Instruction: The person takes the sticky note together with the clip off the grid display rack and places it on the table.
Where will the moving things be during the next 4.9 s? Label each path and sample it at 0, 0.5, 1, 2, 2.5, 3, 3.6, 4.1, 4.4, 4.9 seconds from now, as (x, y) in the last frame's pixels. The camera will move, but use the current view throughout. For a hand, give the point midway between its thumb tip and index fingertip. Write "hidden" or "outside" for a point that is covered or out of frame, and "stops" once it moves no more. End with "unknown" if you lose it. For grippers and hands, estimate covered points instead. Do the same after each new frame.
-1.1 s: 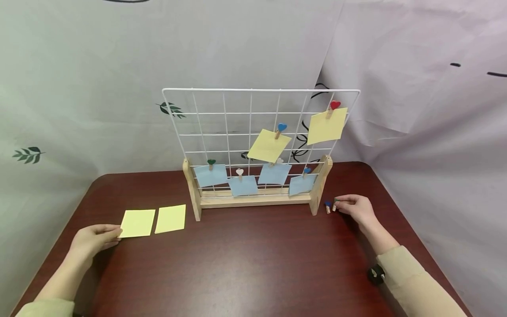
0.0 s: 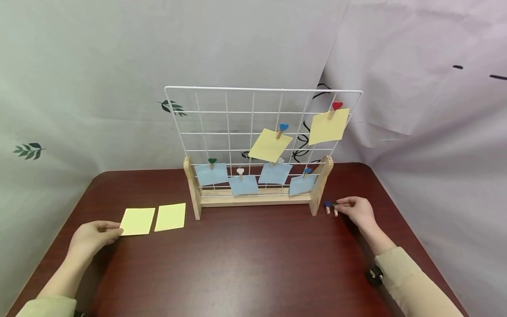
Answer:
left hand: (112, 230) (110, 230) (116, 224) (156, 217) (176, 215) (197, 212) (217, 208) (232, 200) (243, 191) (251, 177)
right hand: (335, 207) (339, 205) (339, 199) (335, 192) (331, 190) (321, 193) (305, 192) (294, 186) (291, 182) (288, 172)

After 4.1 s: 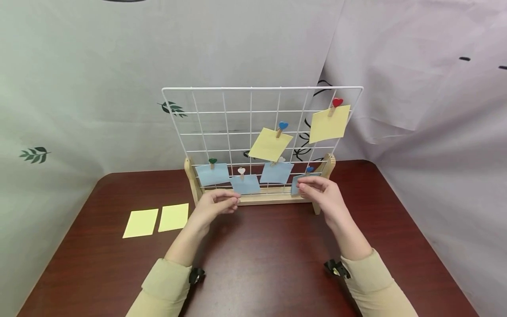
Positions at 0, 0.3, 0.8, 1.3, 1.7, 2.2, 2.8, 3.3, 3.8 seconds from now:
left hand: (234, 200) (244, 191) (252, 176) (254, 169) (255, 163) (256, 160) stops
right hand: (296, 185) (292, 182) (289, 171) (284, 160) (284, 147) (288, 133) (289, 127) (288, 125) (283, 121)

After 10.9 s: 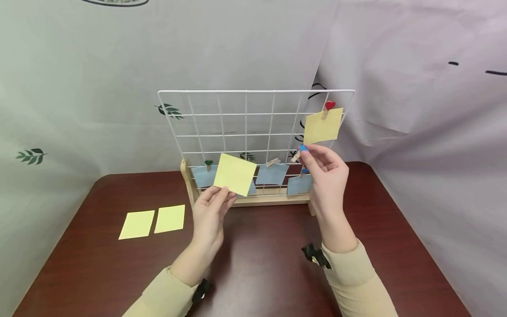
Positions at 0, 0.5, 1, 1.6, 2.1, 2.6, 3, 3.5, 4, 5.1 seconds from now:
yellow sticky note: (235, 174) (209, 190) (176, 199) (146, 210) (132, 212) (115, 212) (98, 219) (97, 224) (102, 225) (105, 225)
blue heart wooden clip: (300, 152) (316, 160) (323, 166) (339, 177) (348, 186) (355, 195) (352, 201) (346, 207) (344, 209) (343, 211)
left hand: (223, 189) (196, 207) (167, 219) (136, 229) (119, 232) (100, 230) (83, 235) (80, 239) (84, 239) (79, 241)
right hand: (300, 147) (316, 155) (327, 163) (344, 175) (352, 184) (358, 193) (354, 197) (346, 204) (344, 207) (343, 208)

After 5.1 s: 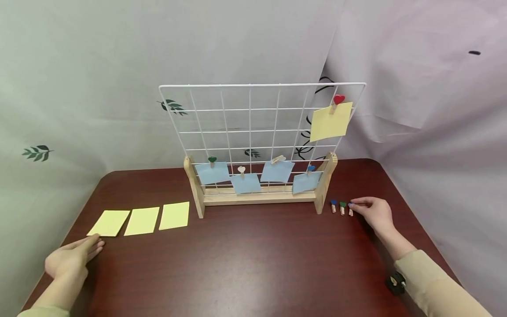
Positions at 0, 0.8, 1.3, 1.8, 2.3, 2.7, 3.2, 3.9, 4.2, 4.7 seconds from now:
left hand: (85, 236) (91, 232) (125, 220) (163, 209) (195, 204) (213, 200) (240, 195) (273, 175) (284, 164) (297, 151)
right hand: (350, 206) (353, 195) (351, 181) (349, 168) (348, 158) (345, 153) (349, 143) (351, 123) (352, 115) (350, 102)

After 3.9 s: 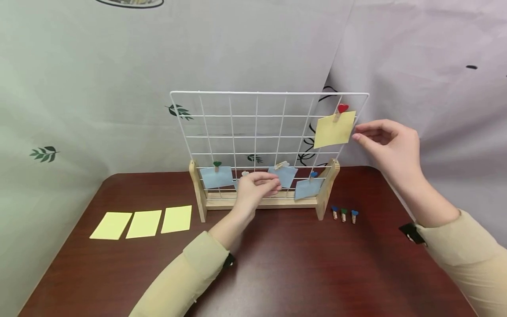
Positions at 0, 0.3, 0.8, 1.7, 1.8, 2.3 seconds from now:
left hand: (276, 180) (287, 170) (301, 157) (314, 141) (315, 140) (317, 138)
right hand: (354, 131) (355, 123) (354, 111) (342, 103) stops

